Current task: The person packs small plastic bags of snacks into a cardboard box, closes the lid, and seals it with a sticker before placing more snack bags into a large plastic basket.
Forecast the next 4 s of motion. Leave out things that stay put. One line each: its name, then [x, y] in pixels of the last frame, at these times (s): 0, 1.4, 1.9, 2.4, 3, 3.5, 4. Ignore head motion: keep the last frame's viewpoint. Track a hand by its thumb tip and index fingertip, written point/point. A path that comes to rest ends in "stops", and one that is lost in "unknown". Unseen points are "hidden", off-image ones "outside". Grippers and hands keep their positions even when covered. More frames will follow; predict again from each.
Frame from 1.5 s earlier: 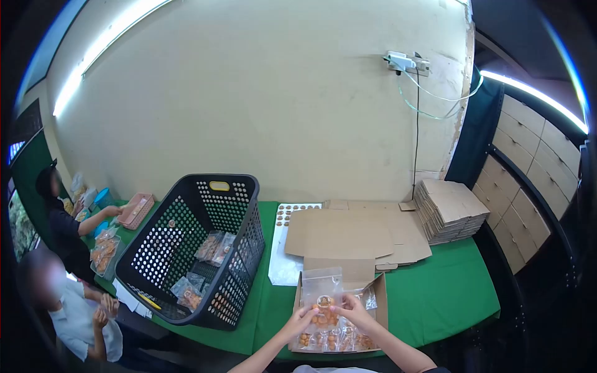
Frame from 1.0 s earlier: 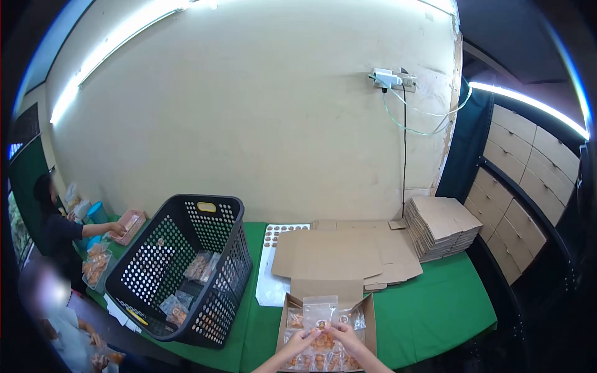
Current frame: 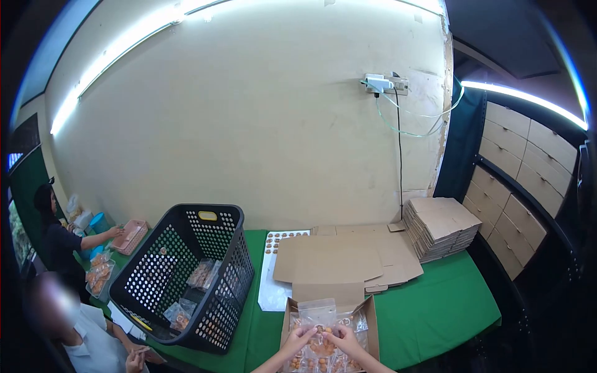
right hand: [324, 335]/[325, 334] [319, 329]/[317, 329] [316, 328]/[315, 328] [332, 326]/[331, 324] [318, 328]/[317, 326] stops

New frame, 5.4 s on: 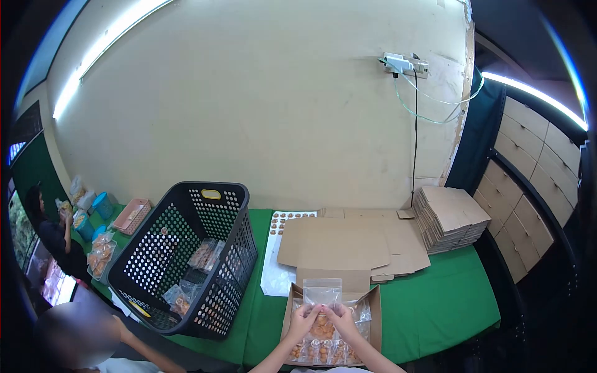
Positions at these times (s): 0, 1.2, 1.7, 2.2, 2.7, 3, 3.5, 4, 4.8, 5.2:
clear zip bag of orange snacks: [323, 309] [326, 322] [326, 308] [322, 307] [317, 315] [309, 316] [303, 307] [299, 311] [309, 302] [316, 315]
left hand: [319, 307]/[321, 309] [327, 304]/[329, 302] [314, 299]/[315, 299] [303, 294]/[297, 290] [320, 308]/[320, 302] [313, 307]/[316, 305] [290, 297]/[293, 295] [286, 297]/[285, 292] [295, 320]/[304, 322] [299, 319]/[306, 334]
right hand: [325, 309]/[323, 310] [335, 309]/[334, 306] [342, 296]/[340, 297] [342, 296]/[337, 297] [326, 308]/[333, 293] [319, 308]/[321, 303] [312, 303]/[315, 302] [307, 312]/[310, 311] [325, 324]/[320, 330] [323, 329]/[321, 335]

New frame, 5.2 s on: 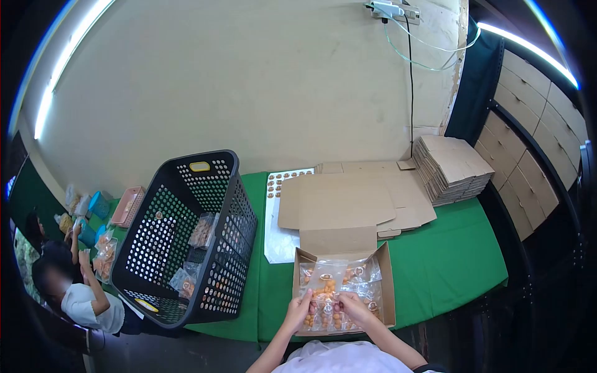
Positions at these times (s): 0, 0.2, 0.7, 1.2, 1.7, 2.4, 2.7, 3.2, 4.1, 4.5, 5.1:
clear zip bag of orange snacks: [326, 282] [324, 285] [322, 285] [316, 291] [332, 299] [333, 304] [328, 311] [327, 313] [322, 311] [322, 311] hidden
left hand: [307, 289]/[317, 304] [309, 292]/[316, 309] [315, 301]/[319, 315] [306, 300]/[316, 301] [329, 301]/[329, 300] [328, 301]/[330, 301] [323, 307]/[317, 302] [322, 308]/[312, 298] [280, 310]/[279, 296] [135, 282]/[136, 272] [116, 250]/[119, 245]
right hand: [334, 296]/[333, 303] [331, 297]/[331, 305] [334, 300]/[334, 307] [330, 311]/[329, 314] [337, 308]/[332, 307] [339, 299]/[337, 299] [330, 309]/[334, 302] [330, 315]/[334, 297] [323, 305]/[332, 289] [235, 258]/[234, 247] [129, 257]/[133, 249]

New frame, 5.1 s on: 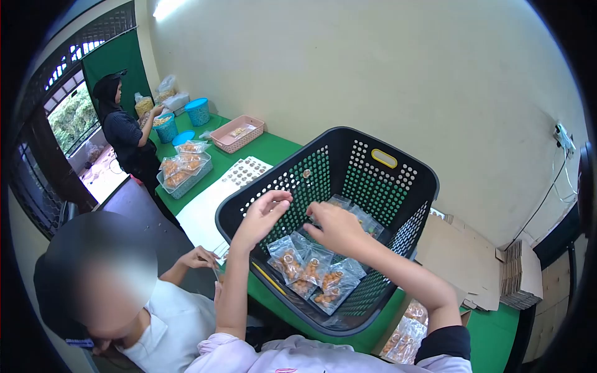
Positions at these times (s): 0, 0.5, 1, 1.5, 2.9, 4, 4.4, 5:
clear zip bag of orange snacks: [314, 267] [313, 263] [298, 229] [368, 261] [453, 329] [450, 334] [452, 339] [449, 340]
left hand: [287, 204]/[290, 197] [290, 221]/[292, 214] [275, 209]/[286, 216] [353, 280]/[361, 267] [442, 343]/[435, 348] [442, 342]/[438, 340] [448, 344]/[446, 340] [441, 343]/[439, 342]
right hand: [308, 226]/[316, 217] [308, 283]/[310, 271] [302, 228]/[302, 224] [387, 320]/[387, 275] [455, 342]/[448, 347] [453, 341]/[449, 338] stops

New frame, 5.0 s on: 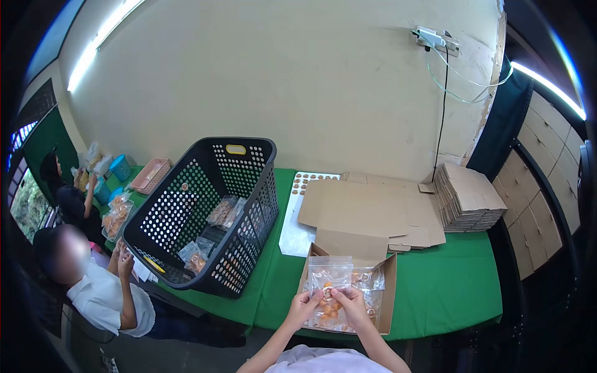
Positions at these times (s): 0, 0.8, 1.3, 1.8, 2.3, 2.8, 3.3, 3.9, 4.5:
left hand: [321, 294]/[326, 294] [317, 295]/[318, 292] [322, 293]/[321, 290] [322, 289]/[322, 294] [325, 286]/[324, 291] [330, 290]/[326, 288] [322, 285]/[323, 282] [323, 290]/[325, 285] [330, 291]/[332, 287]

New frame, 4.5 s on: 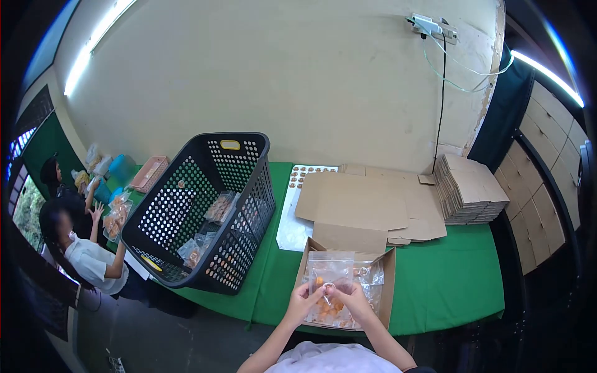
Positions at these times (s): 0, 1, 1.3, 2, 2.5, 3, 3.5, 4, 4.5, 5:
clear zip bag of orange snacks: [329, 284] [332, 281] [327, 288] [335, 289] [329, 284] [327, 270] [320, 264] [329, 277] [337, 278] [336, 293]
left hand: [324, 289]/[326, 284] [327, 288]/[328, 280] [326, 266]/[326, 264] [326, 271]/[326, 269] [320, 263]/[317, 257] [330, 265]/[330, 263] [316, 253]/[316, 253] [318, 260]/[320, 257] [331, 290]/[330, 282] [329, 301]/[331, 306]
right hand: [330, 290]/[328, 288] [334, 282]/[332, 281] [327, 285]/[328, 286] [347, 271]/[338, 272] [348, 275]/[339, 266] [340, 265]/[350, 252] [338, 261]/[338, 260] [350, 271]/[350, 273] [347, 285]/[350, 277] [348, 304]/[344, 309]

